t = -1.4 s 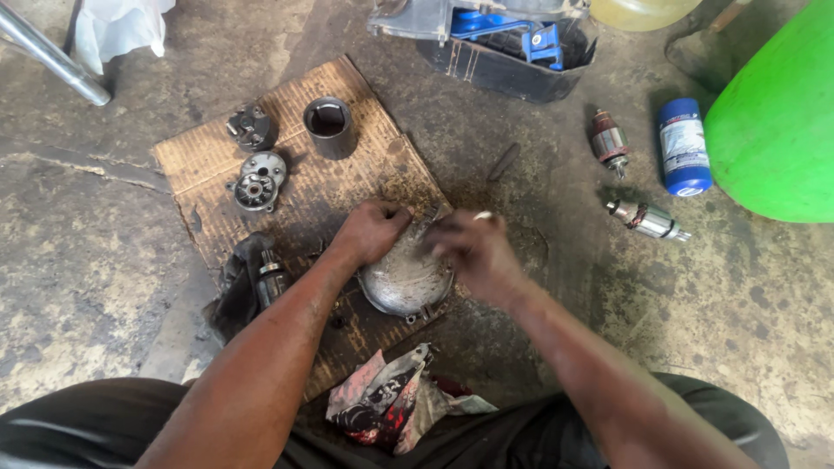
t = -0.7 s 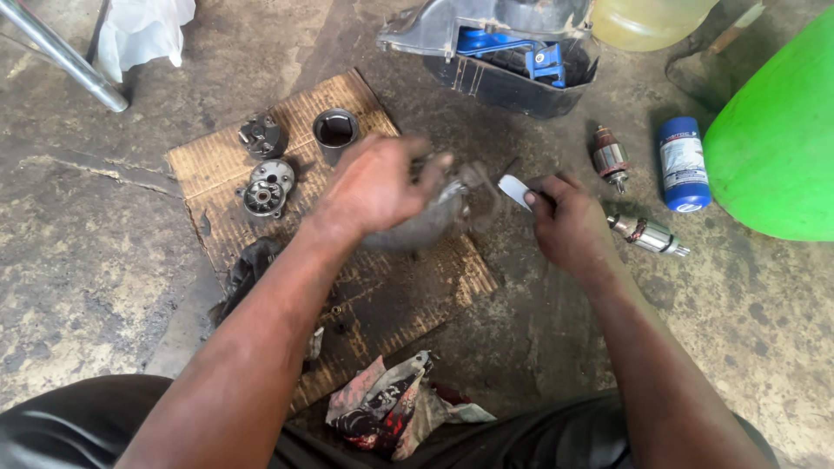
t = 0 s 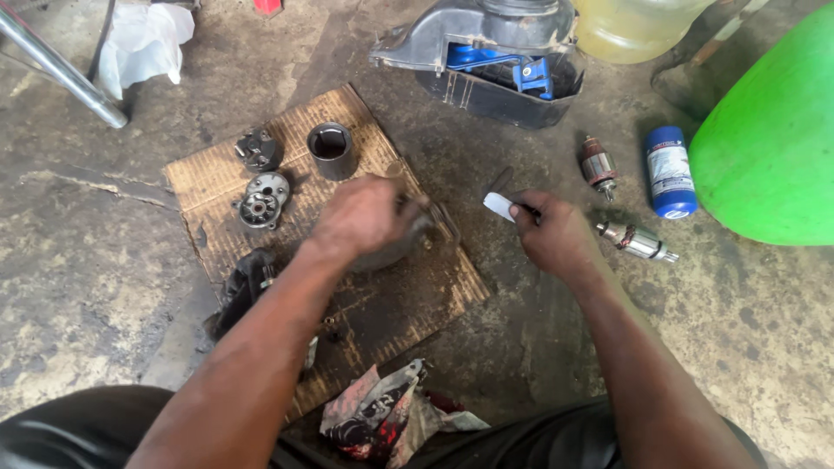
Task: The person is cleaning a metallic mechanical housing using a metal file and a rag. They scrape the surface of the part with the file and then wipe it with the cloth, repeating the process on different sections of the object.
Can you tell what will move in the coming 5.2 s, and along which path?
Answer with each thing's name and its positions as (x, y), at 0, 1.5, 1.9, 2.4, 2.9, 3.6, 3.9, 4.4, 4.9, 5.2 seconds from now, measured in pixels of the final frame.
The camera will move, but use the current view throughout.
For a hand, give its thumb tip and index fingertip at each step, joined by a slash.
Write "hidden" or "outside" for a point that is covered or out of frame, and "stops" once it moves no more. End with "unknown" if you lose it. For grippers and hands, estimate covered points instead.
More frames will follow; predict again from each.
round gray metal housing: (391, 241) (411, 234) (410, 226) (421, 228) (427, 227) (441, 231) (416, 213) (433, 218) (436, 213) (446, 219)
flat metal file: (506, 208) (478, 243) (477, 214) (468, 220) (467, 225) (528, 211) (526, 196) (470, 207) (472, 227) (480, 214)
left hand: (423, 203)/(404, 208) (386, 153)/(393, 172) (384, 155)/(394, 175) (395, 154)/(392, 176) (396, 157)/(394, 181) (358, 139)/(413, 162) (427, 200)/(413, 187) (436, 228)/(418, 213) (447, 224)/(421, 204) (446, 237)/(434, 213)
right hand: (514, 213)/(515, 203) (472, 257)/(463, 255) (472, 242)/(465, 228) (459, 239)/(452, 220) (459, 233)/(469, 231) (500, 232)/(483, 223) (493, 210)/(501, 200) (481, 220)/(471, 178) (483, 254)/(472, 224) (483, 229)/(476, 195)

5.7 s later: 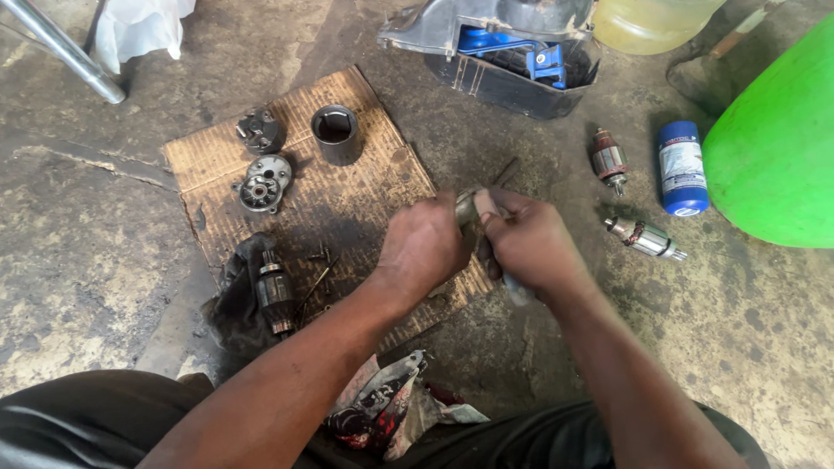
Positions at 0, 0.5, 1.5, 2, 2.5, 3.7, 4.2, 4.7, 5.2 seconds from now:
flat metal file: (506, 267) (499, 215) (487, 208) (482, 212) (495, 213) (488, 189) (472, 211) (475, 225) (483, 215)
left hand: (456, 221)/(449, 208) (456, 226)/(453, 217) (446, 218)/(444, 203) (454, 221)/(445, 196) (460, 230)/(457, 214) (471, 248)/(456, 226) (462, 242)/(449, 221) (463, 232)/(454, 219) (464, 242)/(452, 225)
right hand: (487, 219)/(480, 199) (497, 220)/(498, 187) (481, 209)/(496, 165) (488, 220)/(488, 183) (500, 230)/(497, 202) (489, 200)/(488, 178) (481, 219)/(480, 194) (479, 237)/(484, 217) (481, 226)/(487, 198)

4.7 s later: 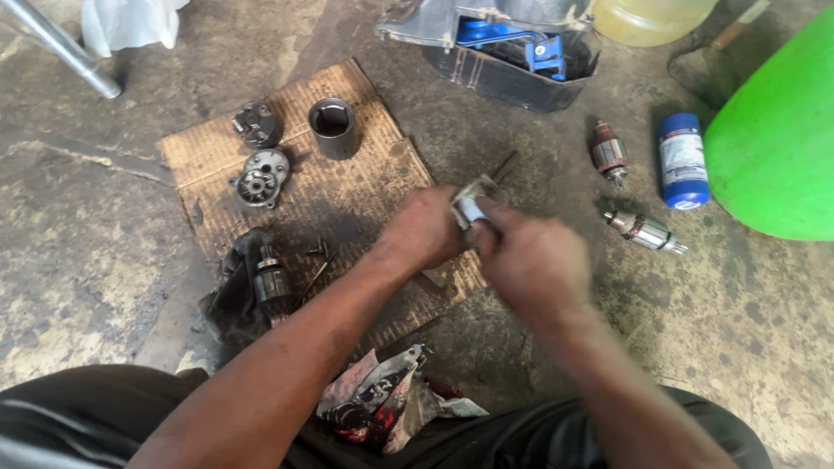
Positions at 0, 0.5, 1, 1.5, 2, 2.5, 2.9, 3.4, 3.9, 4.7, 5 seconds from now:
round gray metal housing: (463, 212) (460, 209) (459, 204) (451, 202) (421, 159) (441, 225) (443, 175) (472, 178) (391, 97) (466, 225) (422, 207)
flat metal file: (476, 216) (484, 206) (471, 215) (492, 191) (598, 378) stops
red, white and black patterned rag: (387, 399) (387, 399) (387, 399) (387, 399) (367, 417) (481, 182) (509, 170) (581, 139) (524, 143) (498, 181) (442, 158)
left hand: (463, 224)/(454, 212) (464, 235)/(452, 217) (458, 236)/(447, 212) (462, 241)/(450, 199) (429, 144)/(417, 128) (451, 163)/(448, 159) (445, 148)/(446, 142) (430, 166)/(440, 147) (326, 100)/(353, 87) (454, 140)/(469, 162) (356, 113)/(398, 151)
right hand: (480, 229)/(484, 210) (482, 218)/(487, 190) (472, 219)/(476, 186) (494, 205)/(491, 177) (367, 426)/(335, 413) (480, 196)/(492, 174) (517, 189)/(509, 180) (606, 128)/(579, 136) (509, 181)/(491, 168) (511, 160)/(513, 113) (458, 202)/(442, 156)

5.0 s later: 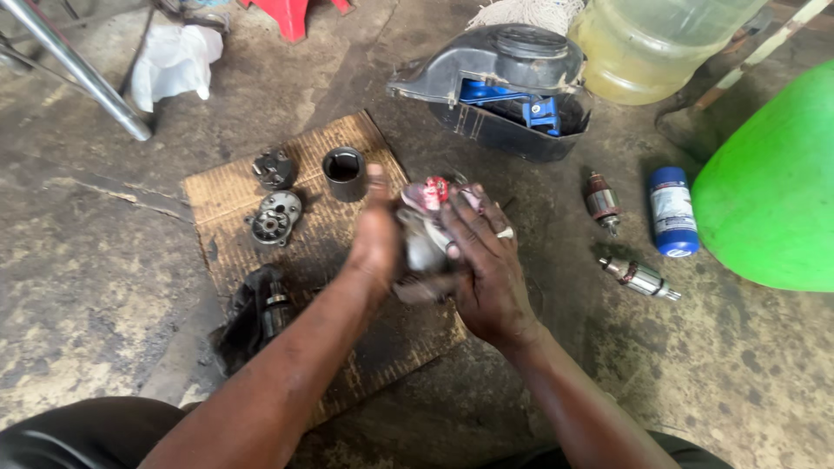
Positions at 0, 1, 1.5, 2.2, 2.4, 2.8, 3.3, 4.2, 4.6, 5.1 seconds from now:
round gray metal housing: (424, 250) (466, 256) (454, 241) (397, 304) (394, 302) (391, 298) (394, 305) (399, 303) stops
flat metal file: (590, 420) (590, 420) (590, 420) (590, 420) (579, 430) (560, 413) (470, 305) (406, 290) (414, 269) (444, 282)
red, white and black patterned rag: (443, 208) (566, 200) (574, 193) (533, 265) stops
left hand: (366, 166)/(402, 197) (429, 188)/(459, 206) (389, 159)/(436, 181) (423, 252)/(418, 249) (409, 241)/(399, 251) (422, 243)/(405, 233) (400, 320)/(394, 271) (403, 313)/(377, 273) (411, 323)/(380, 277) (412, 323)/(382, 272)
right hand: (457, 248)/(443, 206) (573, 210)/(561, 185) (584, 216)/(563, 205) (588, 396)/(612, 405) (593, 402)/(612, 407) (573, 387)/(584, 389) (529, 326)/(515, 309) (440, 297)/(451, 295) (448, 288)/(458, 284) (506, 267)/(506, 246)

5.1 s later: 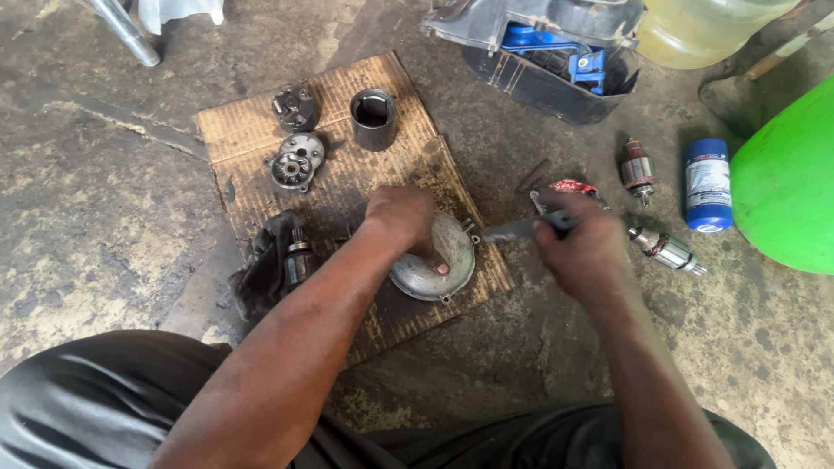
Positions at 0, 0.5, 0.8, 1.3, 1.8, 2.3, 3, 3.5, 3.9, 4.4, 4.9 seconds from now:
flat metal file: (524, 229) (547, 171) (524, 174) (501, 180) (511, 179) (519, 170) (532, 167) (501, 183) (504, 183) (512, 179) (489, 201)
left hand: (441, 278)/(409, 226) (440, 279)/(422, 200) (442, 277)/(420, 204) (442, 273)/(422, 199) (441, 276)/(421, 203) (438, 277)/(418, 203) (439, 276)/(420, 203) (438, 277)/(417, 210) (438, 274)/(418, 206) (440, 277)/(417, 217) (442, 278)/(423, 208)
right hand: (543, 228)/(544, 207) (528, 181)/(526, 196) (504, 192)/(511, 194) (481, 199)/(486, 204) (492, 198)/(496, 214) (496, 193)/(494, 204) (506, 186)/(497, 200) (483, 199)/(501, 218) (487, 200)/(495, 212) (494, 193)/(509, 215) (478, 215)/(488, 221)

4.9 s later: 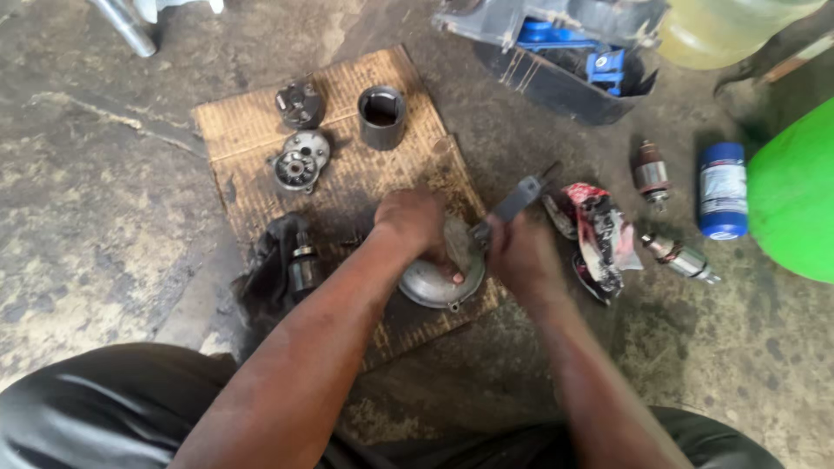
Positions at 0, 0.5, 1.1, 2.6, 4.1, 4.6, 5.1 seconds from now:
flat metal file: (508, 208) (508, 207) (533, 188) (488, 207) (495, 184) (511, 190) (512, 193)
right hand: (491, 218)/(501, 224) (489, 215)/(501, 221) (502, 205)/(499, 200) (488, 223)/(477, 214) (486, 220)/(490, 209) (486, 217)/(492, 206) (486, 221)/(488, 216)

